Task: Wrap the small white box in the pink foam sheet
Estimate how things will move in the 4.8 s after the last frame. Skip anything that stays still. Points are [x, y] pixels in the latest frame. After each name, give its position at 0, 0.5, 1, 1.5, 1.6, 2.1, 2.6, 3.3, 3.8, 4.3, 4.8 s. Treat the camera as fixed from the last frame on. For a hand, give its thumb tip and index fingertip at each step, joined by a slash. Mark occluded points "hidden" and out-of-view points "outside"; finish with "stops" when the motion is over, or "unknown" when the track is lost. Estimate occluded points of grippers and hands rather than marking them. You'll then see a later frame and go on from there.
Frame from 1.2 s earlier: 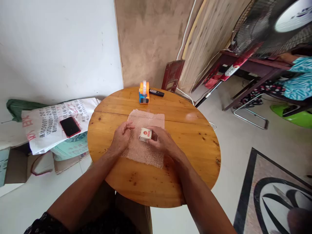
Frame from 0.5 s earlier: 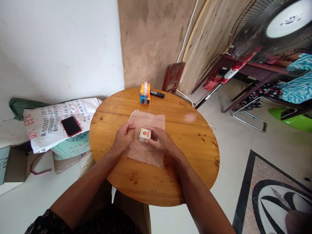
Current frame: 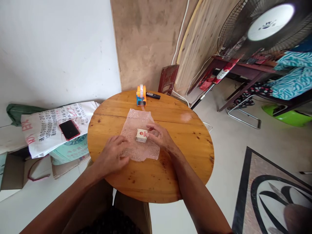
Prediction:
pink foam sheet: [140, 135] [141, 136] [142, 135] [145, 129] [145, 128] [146, 131] [145, 132] [142, 132] [142, 131] [142, 134] [144, 129]
left hand: [129, 152]/[133, 146] [133, 153]/[135, 154] [133, 152]/[136, 153] [139, 132]/[138, 133] [140, 130]/[139, 130] [143, 134]/[141, 134] [143, 138]/[141, 136] [133, 136]/[134, 131] [127, 137]/[121, 130] [132, 139]/[128, 139] [137, 135]/[134, 134]
right hand: [146, 135]/[145, 127] [143, 139]/[143, 132] [144, 137]/[143, 129] [155, 125]/[150, 127] [152, 130]/[150, 126] [151, 134]/[155, 137] [151, 135]/[148, 134] [141, 144]/[141, 139] [141, 144]/[141, 139] [142, 144]/[138, 137] [141, 144]/[139, 139]

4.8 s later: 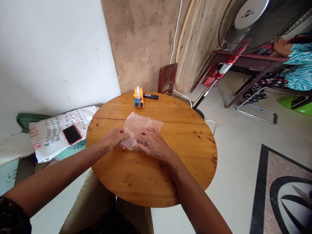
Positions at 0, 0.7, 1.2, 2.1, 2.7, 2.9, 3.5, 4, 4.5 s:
pink foam sheet: [140, 130] [144, 132] [146, 133] [148, 135] [146, 132] [144, 130] [142, 130] [141, 131] [142, 133]
left hand: [132, 137]/[130, 136] [138, 141]/[138, 140] [140, 140]/[139, 140] [141, 139]/[139, 140] [141, 139]/[140, 140] [141, 138]/[141, 135] [140, 141]/[141, 142] [143, 142]/[140, 136] [138, 144]/[141, 139]
right hand: [136, 145]/[135, 140] [140, 145]/[141, 139] [148, 134]/[145, 132] [161, 139]/[165, 140] [148, 137]/[151, 128] [144, 136]/[148, 125] [144, 136]/[147, 125] [146, 144]/[146, 125] [153, 130]/[151, 122]

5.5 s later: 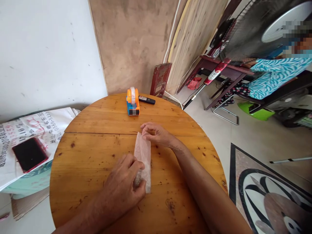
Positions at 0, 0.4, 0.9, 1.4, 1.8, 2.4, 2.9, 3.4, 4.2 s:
pink foam sheet: [143, 161] [143, 160] [143, 159] [143, 158] [143, 158] [142, 158] [141, 158] [139, 168] [134, 174]
left hand: [138, 178]/[143, 171] [138, 179]/[149, 164] [138, 179]/[148, 166] [139, 180]/[149, 167] [138, 180]/[149, 164] [139, 178]/[148, 166] [138, 176]/[145, 165] [136, 175]/[141, 161] [137, 176]/[134, 154]
right hand: [143, 137]/[144, 137] [142, 139]/[141, 124] [142, 139]/[140, 127] [144, 139]/[139, 126] [139, 138]/[137, 126] [137, 138]/[137, 126] [137, 142]/[134, 128] [140, 160]/[134, 142] [137, 183]/[124, 159]

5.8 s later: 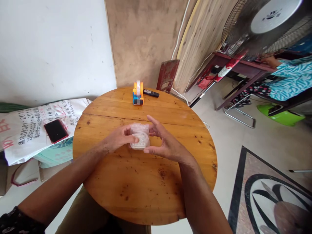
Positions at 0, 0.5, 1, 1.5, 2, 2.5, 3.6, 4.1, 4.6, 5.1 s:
pink foam sheet: [139, 136] [140, 135] [139, 132] [139, 135] [138, 134] [141, 142] [140, 146] [137, 143] stops
left hand: [139, 140]/[141, 133] [138, 135]/[145, 130] [139, 139]/[144, 127] [140, 144]/[145, 131] [137, 140]/[142, 131] [140, 147]/[146, 138] [141, 142]/[141, 141] [136, 138]/[140, 136] [135, 137]/[137, 138] [135, 136]/[137, 135]
right hand: [143, 151]/[147, 115] [143, 136]/[148, 114] [147, 132]/[153, 114] [142, 139]/[144, 117] [141, 139]/[144, 117] [148, 131]/[147, 124] [143, 135]/[140, 138] [142, 134]/[138, 136] [139, 138]/[135, 139] [147, 136]/[143, 130]

